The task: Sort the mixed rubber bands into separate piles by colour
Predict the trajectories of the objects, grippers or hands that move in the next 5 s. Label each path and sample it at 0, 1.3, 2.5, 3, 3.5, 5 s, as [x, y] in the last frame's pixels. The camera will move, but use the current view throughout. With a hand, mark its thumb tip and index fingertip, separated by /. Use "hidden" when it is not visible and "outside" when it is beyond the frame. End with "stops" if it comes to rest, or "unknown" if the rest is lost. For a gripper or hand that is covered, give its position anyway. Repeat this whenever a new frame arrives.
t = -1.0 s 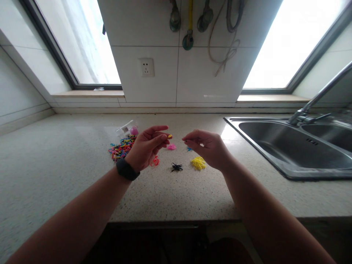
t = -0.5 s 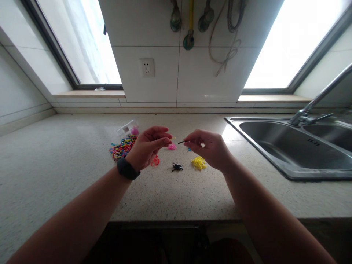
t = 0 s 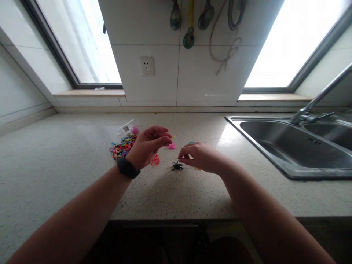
yellow rubber band: [174, 137] [198, 160] hidden hidden hidden hidden
blue rubber band: hidden [151, 153] [151, 153] [152, 154] [163, 146] [170, 146]
left hand: [170, 139]/[167, 131] [194, 161]/[198, 160] [150, 145]/[151, 144] [151, 152]/[152, 153] [163, 147]/[163, 147] [170, 147]/[171, 144]
right hand: [182, 160]/[180, 161] [195, 139]/[194, 141] [194, 143]/[193, 145] [193, 145]/[193, 147] [189, 146]/[189, 148] [189, 143]/[189, 146]

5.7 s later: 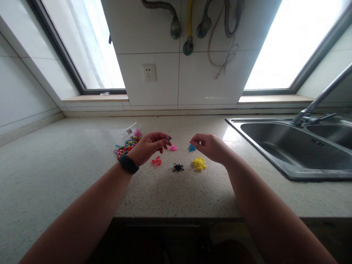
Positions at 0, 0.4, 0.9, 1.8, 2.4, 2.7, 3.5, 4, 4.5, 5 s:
blue rubber band: [169, 139] [181, 144] [193, 147] hidden hidden hidden hidden hidden hidden hidden
left hand: [168, 142]/[170, 139] [181, 146]/[183, 144] [192, 148]/[192, 148] [136, 135]/[137, 136] [136, 135]/[137, 136] [134, 136]/[134, 137] [121, 124]/[128, 133] [118, 122]/[129, 133] [122, 123]/[131, 133] [124, 124]/[132, 134]
right hand: [192, 143]/[192, 146] [201, 132]/[200, 135] [202, 132]/[201, 136] [198, 139]/[196, 141] [196, 140]/[196, 143] [196, 141]/[196, 143] [168, 145]/[166, 144] [135, 147]/[131, 147] [136, 148]/[136, 148] [141, 140]/[140, 140]

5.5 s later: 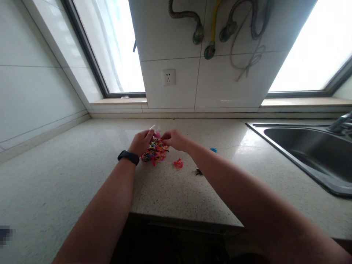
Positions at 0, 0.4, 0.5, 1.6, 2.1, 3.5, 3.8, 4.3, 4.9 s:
small bunch of red and pink rubber bands: [162, 140] [179, 137] [192, 139] [217, 142] [216, 145] [222, 139] [220, 141] [220, 142] [216, 146]
red rubber band: hidden hidden hidden hidden [211, 147] [182, 158] [180, 162] [180, 163] hidden
black rubber band: hidden [176, 137] [189, 138] [213, 140] [211, 142] [218, 139] [216, 141] [215, 143] [211, 148]
left hand: [154, 130]/[156, 137] [162, 135]/[162, 142] [167, 140]/[167, 144] [208, 152]/[206, 149] [209, 150]/[207, 149] [181, 158]/[180, 160] [180, 162]/[179, 163] [179, 163]/[179, 163] [204, 153]/[202, 148]
right hand: [163, 142]/[160, 142] [176, 138]/[178, 136] [191, 138]/[192, 137] [217, 141]/[216, 141] [217, 143]/[216, 143] [221, 140]/[222, 141] [219, 143]/[219, 143] [219, 144]/[218, 144] [214, 147]/[214, 148]

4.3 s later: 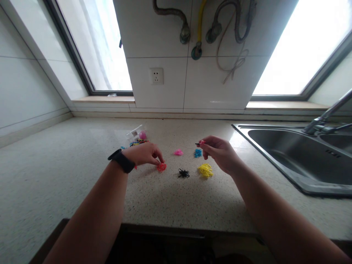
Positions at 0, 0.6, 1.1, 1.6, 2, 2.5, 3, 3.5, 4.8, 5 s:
small bunch of red and pink rubber bands: [202, 143] [197, 147] [194, 149] [198, 144] [197, 144] [198, 144] [200, 143] [200, 143] [197, 146] [195, 148]
black rubber band: [197, 144] [192, 149] [189, 152] [187, 147] [184, 140] [184, 141] [188, 149] [188, 151] hidden hidden
left hand: [161, 165]/[163, 164] [185, 155]/[184, 150] [187, 155]/[187, 153] [184, 147]/[183, 147] [180, 142]/[178, 145] [180, 142]/[179, 146] [184, 150]/[183, 153] [184, 152]/[183, 155] [187, 163]/[183, 165] [186, 155]/[186, 153]
right hand: [200, 145]/[201, 145] [195, 148]/[196, 149] [192, 152]/[192, 152] [198, 146]/[198, 147] [197, 147]/[197, 148] [197, 146]/[197, 147] [198, 146]/[198, 146] [199, 145]/[199, 145] [195, 149]/[196, 149] [193, 152]/[194, 152]

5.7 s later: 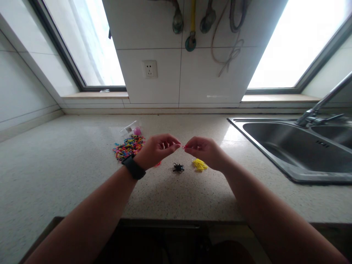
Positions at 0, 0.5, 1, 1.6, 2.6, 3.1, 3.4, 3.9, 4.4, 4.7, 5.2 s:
pink rubber band: [181, 145] [177, 139] [173, 137] [173, 148] hidden hidden hidden hidden hidden hidden hidden
red rubber band: hidden hidden hidden hidden [182, 150] [181, 146] [179, 143] [171, 137] [162, 140] [158, 157] hidden
left hand: [180, 147]/[180, 147] [175, 138]/[174, 140] [174, 138]/[172, 141] [172, 150]/[169, 150] [183, 151]/[181, 152] [180, 147]/[178, 148] [177, 143]/[176, 145] [170, 135]/[170, 138] [162, 138]/[162, 141] [157, 156]/[155, 158] [154, 160]/[157, 157]

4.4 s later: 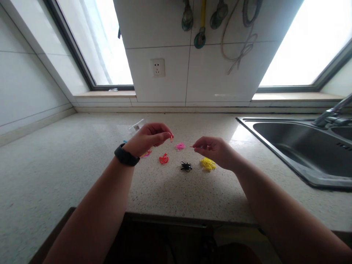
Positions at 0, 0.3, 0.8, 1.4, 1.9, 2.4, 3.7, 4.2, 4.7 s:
small bunch of red and pink rubber bands: [193, 147] [192, 147] [191, 149] [191, 149] [203, 135] [206, 132] hidden hidden hidden
red rubber band: [171, 138] [165, 155] hidden hidden hidden hidden hidden hidden hidden
left hand: [172, 136]/[171, 139] [164, 154]/[162, 156] [162, 158]/[164, 156] [164, 156]/[168, 154] [163, 145]/[166, 145] [161, 142]/[163, 143] [142, 139]/[144, 137] [142, 143]/[141, 143] [144, 135]/[143, 136]
right hand: [194, 150]/[194, 150] [194, 150]/[194, 150] [193, 151]/[193, 151] [193, 152]/[193, 152] [204, 136]/[203, 136] [207, 135]/[204, 133] [199, 141]/[198, 142] stops

